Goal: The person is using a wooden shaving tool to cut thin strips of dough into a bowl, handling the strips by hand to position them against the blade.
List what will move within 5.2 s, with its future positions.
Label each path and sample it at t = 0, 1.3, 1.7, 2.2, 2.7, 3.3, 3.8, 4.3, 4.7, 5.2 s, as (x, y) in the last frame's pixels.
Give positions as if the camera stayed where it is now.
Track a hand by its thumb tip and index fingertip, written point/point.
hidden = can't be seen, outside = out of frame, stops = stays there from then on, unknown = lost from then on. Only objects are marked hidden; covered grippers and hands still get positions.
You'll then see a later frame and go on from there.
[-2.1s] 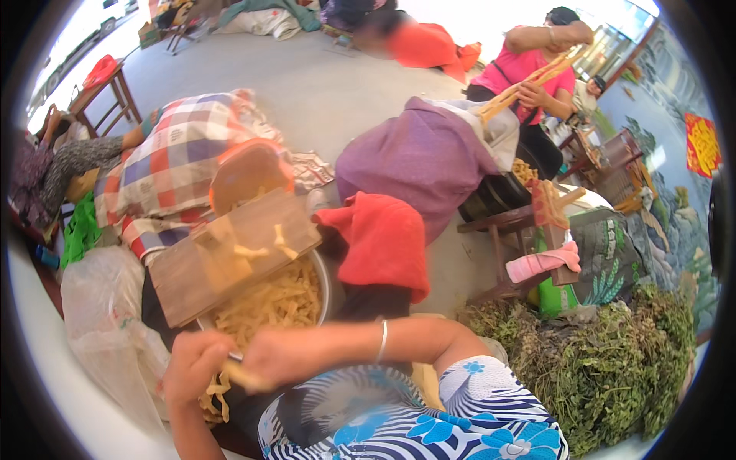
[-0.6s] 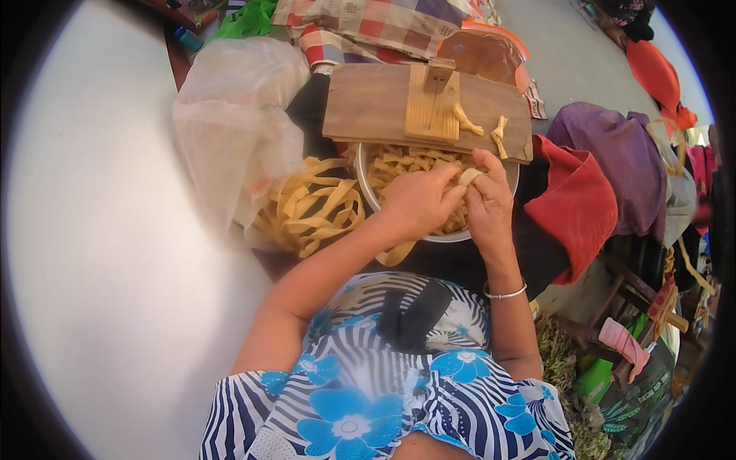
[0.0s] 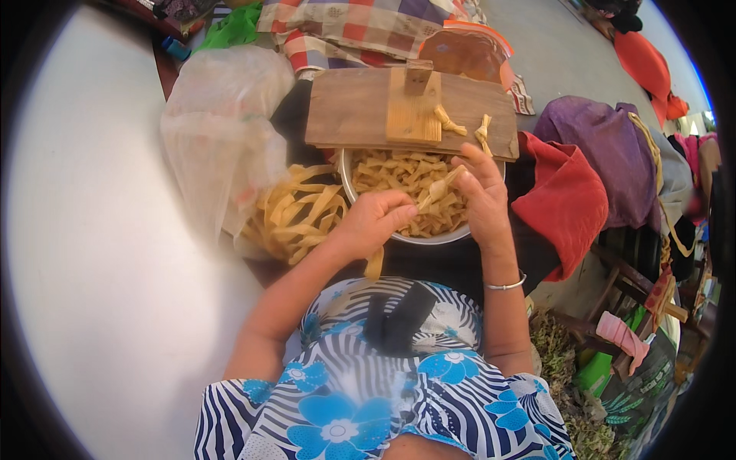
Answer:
shorter yellow dough strip: (437, 190) (405, 136) (412, 200) (437, 157) (439, 187) (427, 190) (428, 185) (424, 182) (419, 131) (388, 127)
left hand: (413, 208)/(411, 218) (393, 133)/(392, 137) (412, 166)/(413, 170) (436, 181)/(443, 171) (426, 190)/(435, 172) (424, 182)/(433, 185) (413, 196)/(407, 189) (419, 187)/(409, 185) (397, 131)/(402, 135) (377, 121)/(373, 123)
right hand: (460, 174)/(459, 152) (425, 133)/(429, 129) (423, 205)/(424, 209) (441, 158)/(433, 141) (439, 178)/(417, 180) (436, 187)/(435, 186) (452, 167)/(451, 162) (436, 190)/(433, 177) (443, 130)/(438, 134) (448, 136)/(451, 133)

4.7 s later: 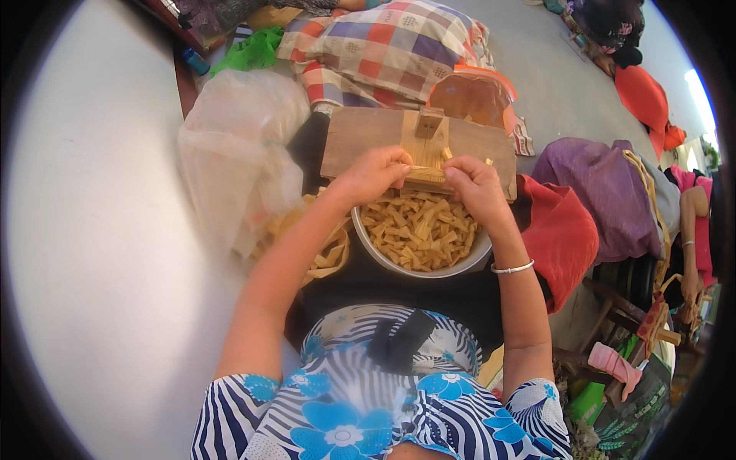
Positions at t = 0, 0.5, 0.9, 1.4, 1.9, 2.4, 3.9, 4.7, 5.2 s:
shorter yellow dough strip: (425, 171) (397, 165) (421, 210) (435, 198) (433, 217) (429, 229) (433, 212) (395, 155) hidden
small knotted dough piece: (483, 177) (483, 177) (483, 177) (483, 177) (483, 177) (483, 177) (483, 177) (483, 177) (459, 179)
left hand: (406, 170)/(410, 174) (387, 159)/(383, 160) (417, 188)/(407, 189) (435, 218)/(443, 213) (413, 224)/(418, 215) (430, 245)/(430, 219) (426, 217)/(425, 214) (390, 152)/(389, 150) (421, 95)/(418, 79)
right hand: (447, 172)/(443, 175) (452, 176)/(454, 174) (427, 201)/(429, 210) (437, 201)/(431, 184) (427, 220)/(424, 224) (428, 231)/(421, 226) (447, 208)/(444, 205) (443, 183)/(446, 181) (458, 191)/(465, 176)

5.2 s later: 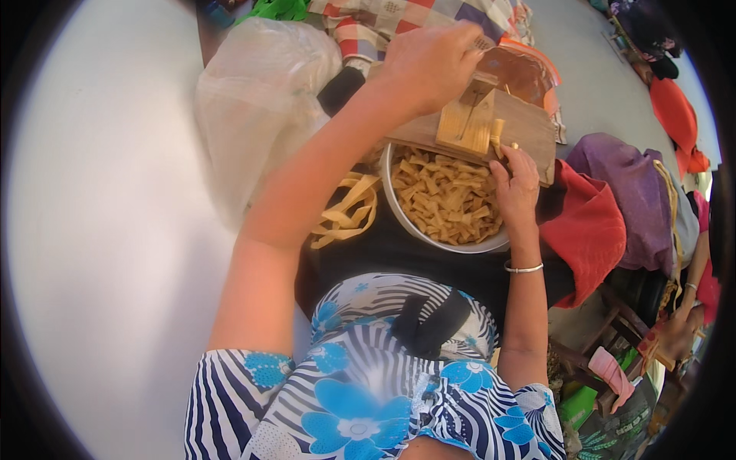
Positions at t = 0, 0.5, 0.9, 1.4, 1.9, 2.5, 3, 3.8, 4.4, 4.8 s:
long yellow dough strip: (345, 209) (339, 213) (474, 194) (409, 149) (337, 148) (323, 215) (427, 258) (483, 209) (506, 233) (522, 180)
left hand: (475, 55)/(471, 39) (367, 184)/(359, 183) (471, 194)/(474, 202) (240, 76)/(263, 77) (294, 156)/(293, 158) (234, 170)/(242, 171) (339, 171)/(323, 151) (444, 212)/(440, 213) (498, 232)/(490, 229) (504, 190)/(515, 196)
right hand: (495, 164)/(505, 150) (451, 212)/(452, 197) (443, 220)/(438, 202) (536, 259)/(538, 256) (546, 268)/(544, 262) (507, 268)/(506, 265) (516, 264)/(516, 258) (525, 247)/(534, 242) (525, 219)/(522, 236) (506, 176)/(499, 158)

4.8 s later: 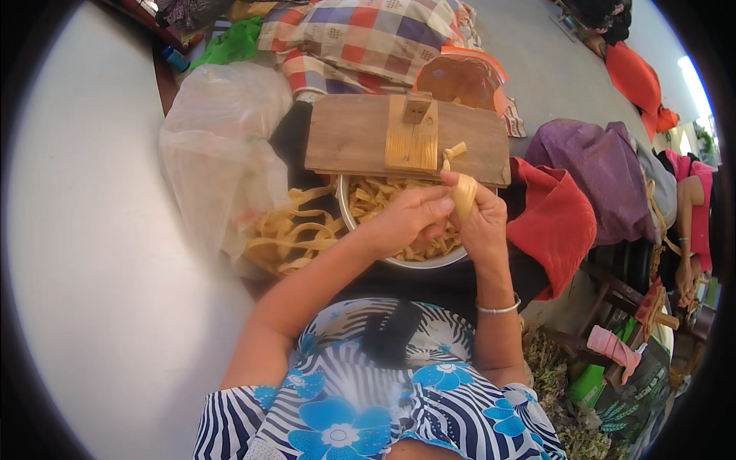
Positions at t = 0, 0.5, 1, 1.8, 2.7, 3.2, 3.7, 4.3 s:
long yellow dough strip: (463, 195) (438, 199) (431, 212) (418, 202) (385, 148) (403, 222) (435, 179) (426, 206)
left hand: (453, 205)/(467, 207) (424, 208)/(430, 202) (432, 224)/(433, 211) (403, 210)/(397, 207) (373, 141)/(366, 142) (416, 192)/(416, 196) (432, 196)/(441, 190) (430, 213)/(428, 197)
right hand: (454, 189)/(446, 173) (446, 201)/(442, 197) (427, 216)/(419, 208) (444, 186)/(441, 172) (448, 168)/(448, 163) (413, 228)/(418, 237) (438, 180)/(435, 162) (421, 209)/(413, 206)

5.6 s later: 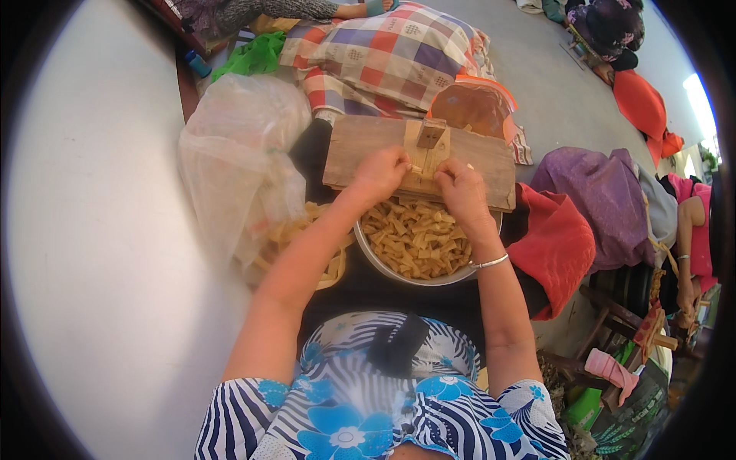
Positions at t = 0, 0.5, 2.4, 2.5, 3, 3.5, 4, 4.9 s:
long yellow dough strip: (419, 171) (425, 210) (442, 232) (442, 231) (440, 224) (423, 169) (419, 200) (436, 219)
left hand: (406, 164)/(403, 163) (422, 205)/(411, 208) (431, 248)/(436, 233) (431, 247)/(436, 234) (416, 235)/(418, 224) (406, 166)/(404, 168) (420, 202)/(419, 201) (437, 240)/(439, 241)
right hand: (442, 172)/(443, 171) (434, 202)/(440, 204) (452, 232)/(449, 229) (454, 231)/(451, 229) (474, 202)/(471, 190) (447, 169)/(443, 168) (434, 187)/(440, 182) (441, 221)/(441, 208)

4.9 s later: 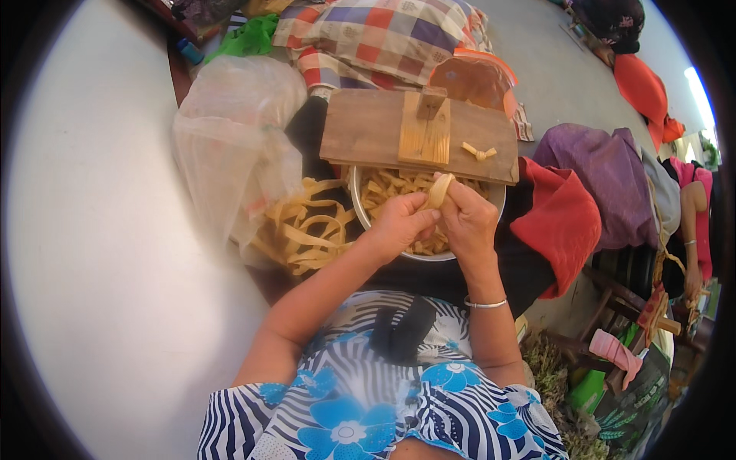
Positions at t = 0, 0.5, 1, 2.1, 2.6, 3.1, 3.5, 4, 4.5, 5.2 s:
long yellow dough strip: (438, 191) (435, 217) (436, 209) (423, 147) (423, 140) (408, 142) (406, 191) (415, 182) (437, 217) (435, 219)
left hand: (440, 213)/(441, 214) (421, 223)/(427, 207) (435, 202)/(429, 203) (407, 144)/(406, 148) (409, 130)/(402, 131) (398, 136)/(393, 138) (394, 192)/(389, 195) (420, 206)/(426, 182) (420, 222)/(431, 204) (419, 233)/(420, 238)
right hand: (444, 192)/(443, 179) (427, 214)/(414, 224) (441, 213)/(440, 208) (446, 146)/(441, 151) (445, 137)/(444, 140) (453, 155)/(455, 150) (421, 182)/(430, 187) (416, 193)/(415, 165) (426, 209)/(415, 214) (453, 207)/(450, 204)

